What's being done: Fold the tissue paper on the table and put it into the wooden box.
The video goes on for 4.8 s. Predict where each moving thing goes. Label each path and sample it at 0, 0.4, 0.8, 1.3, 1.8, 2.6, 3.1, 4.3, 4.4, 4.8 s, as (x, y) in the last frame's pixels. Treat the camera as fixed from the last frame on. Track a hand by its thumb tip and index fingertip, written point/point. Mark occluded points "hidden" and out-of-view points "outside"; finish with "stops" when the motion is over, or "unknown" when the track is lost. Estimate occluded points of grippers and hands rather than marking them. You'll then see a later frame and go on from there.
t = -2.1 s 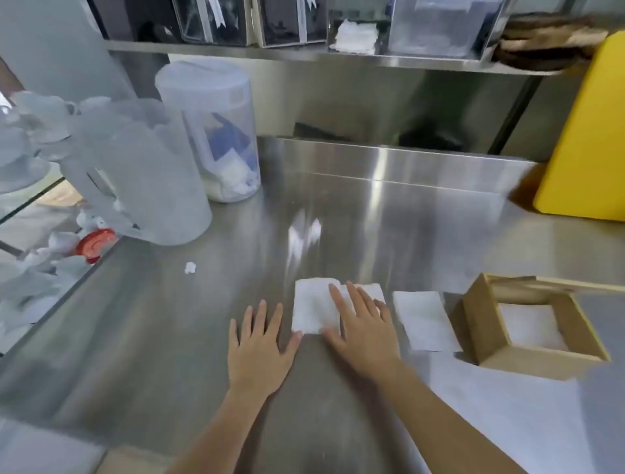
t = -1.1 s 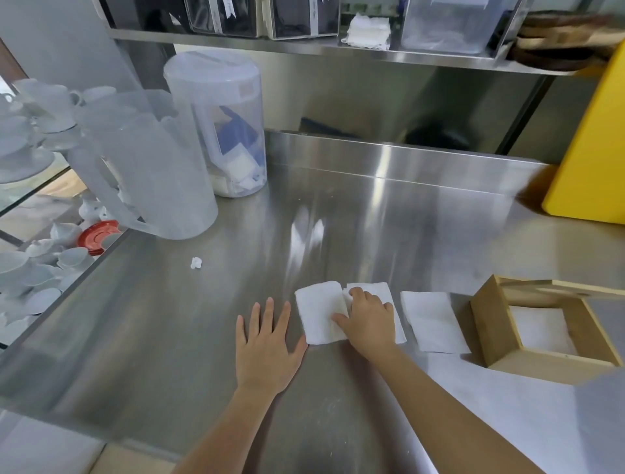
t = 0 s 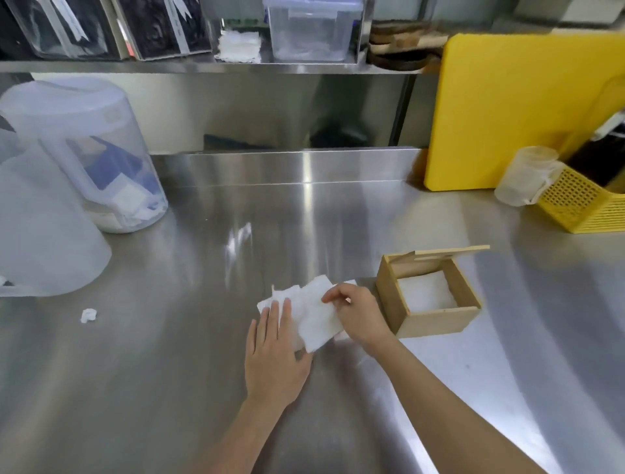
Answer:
white tissue sheet: (318, 313) (408, 298) (426, 296) (412, 297) (410, 297) (422, 295) (430, 294) hidden hidden hidden
white tissue sheet: (281, 305) (281, 305) (281, 305) (281, 305) (281, 305) (281, 305) (288, 319) (424, 298) (438, 303) (419, 299)
left hand: (303, 349)/(285, 310) (363, 326)/(336, 318) (366, 337)/(339, 329) (365, 338)/(339, 332) (365, 337)/(340, 330) (301, 318)/(279, 316) (260, 337)/(243, 335) (359, 333)/(332, 323) stops
right hand: (344, 301)/(322, 300) (406, 276)/(409, 284) (442, 286)/(431, 277) (424, 286)/(407, 280) (426, 294)/(424, 293) (362, 291)/(363, 278) (301, 310)/(313, 296) (439, 272)/(424, 281) (452, 275)/(436, 279) (421, 283)/(417, 280)

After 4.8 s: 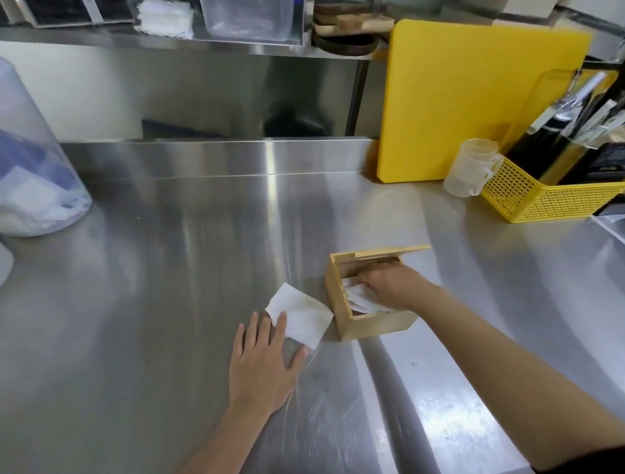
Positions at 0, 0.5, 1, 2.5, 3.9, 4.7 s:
white tissue sheet: (363, 298) (358, 298) (364, 302) (379, 282) hidden hidden
white tissue sheet: (301, 315) (301, 315) (301, 315) (305, 320) (356, 299) (359, 294)
left hand: (300, 343)/(278, 328) (299, 340)/(278, 328) (301, 346)/(279, 328) (264, 347)/(239, 326) (317, 340)/(294, 332) (317, 323)/(294, 297)
right hand: (367, 281)/(364, 277) (379, 295)/(368, 286) (351, 290)/(351, 288) (312, 306)/(311, 303) (368, 297)/(360, 288) (351, 301)/(334, 276)

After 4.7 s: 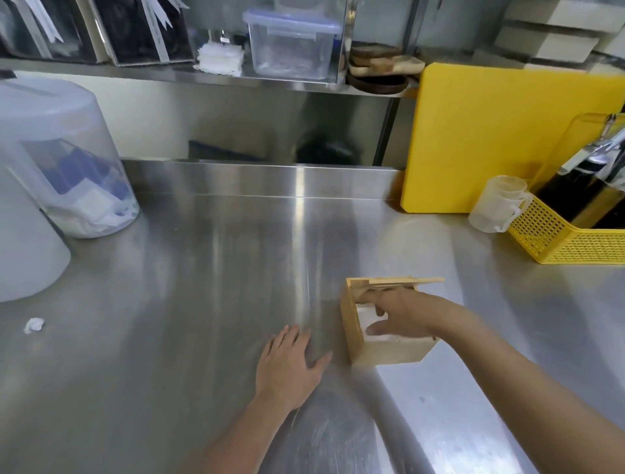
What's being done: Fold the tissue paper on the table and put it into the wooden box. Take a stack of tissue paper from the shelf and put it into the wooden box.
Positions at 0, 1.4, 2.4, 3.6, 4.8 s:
stack of white tissues: (220, 59) (220, 57) (215, 94) (323, 180) (391, 316)
left hand: (328, 343)/(309, 316) (197, 23)/(204, 46) (186, 52)/(207, 83) (279, 157)/(293, 178) (372, 319)/(368, 319)
right hand: (362, 325)/(348, 299) (226, 34)/(235, 46) (226, 85)/(231, 82) (337, 133)/(334, 143) (416, 302)/(420, 294)

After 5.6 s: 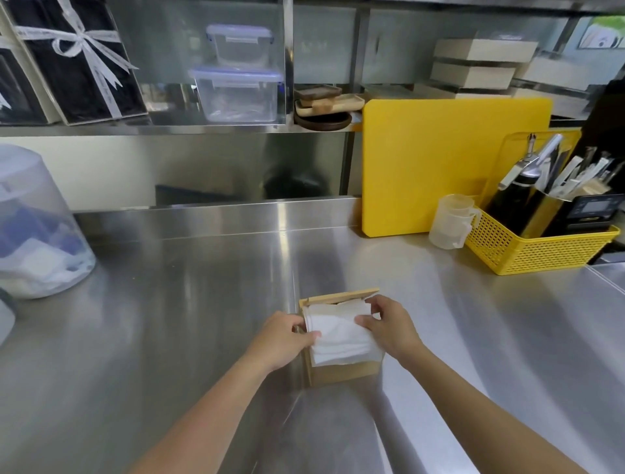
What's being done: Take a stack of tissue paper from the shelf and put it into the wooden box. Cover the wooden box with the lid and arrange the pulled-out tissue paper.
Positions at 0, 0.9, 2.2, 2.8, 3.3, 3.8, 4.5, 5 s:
wooden box lid with oval hole: (341, 296) (336, 281) (337, 284) (337, 284) (337, 284) (337, 284) (339, 293) (340, 322)
left hand: (320, 328)/(317, 328) (317, 277)/(308, 276) (325, 318)/(309, 310) (325, 321)/(320, 326) (333, 337)/(325, 322) (320, 337)/(319, 330) (319, 283)/(331, 303) (331, 336)/(313, 290)
right hand: (356, 314)/(359, 304) (356, 315)/(359, 310) (356, 304)/(361, 299) (358, 318)/(363, 314) (356, 332)/(352, 317) (366, 318)/(365, 325) (362, 280)/(354, 293) (360, 314)/(355, 298)

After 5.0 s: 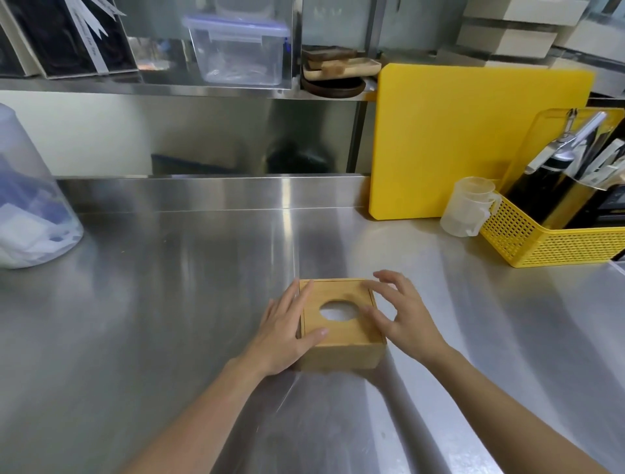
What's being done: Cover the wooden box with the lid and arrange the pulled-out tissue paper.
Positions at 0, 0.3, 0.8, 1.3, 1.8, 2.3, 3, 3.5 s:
single crumpled white tissue: hidden hidden hidden hidden (332, 310) (332, 308) (338, 294) (346, 302)
left hand: (330, 328)/(312, 276) (336, 328)/(330, 286) (337, 327)/(332, 287) (339, 329)/(335, 287) (337, 329)/(333, 288) (347, 317)/(344, 290) (324, 302)/(324, 286) (329, 305)/(327, 300)
right hand: (362, 305)/(358, 286) (337, 310)/(330, 297) (337, 312)/(330, 298) (340, 328)/(324, 298) (330, 305)/(336, 304) (339, 306)/(332, 303) (366, 304)/(363, 298) (367, 299)/(360, 294)

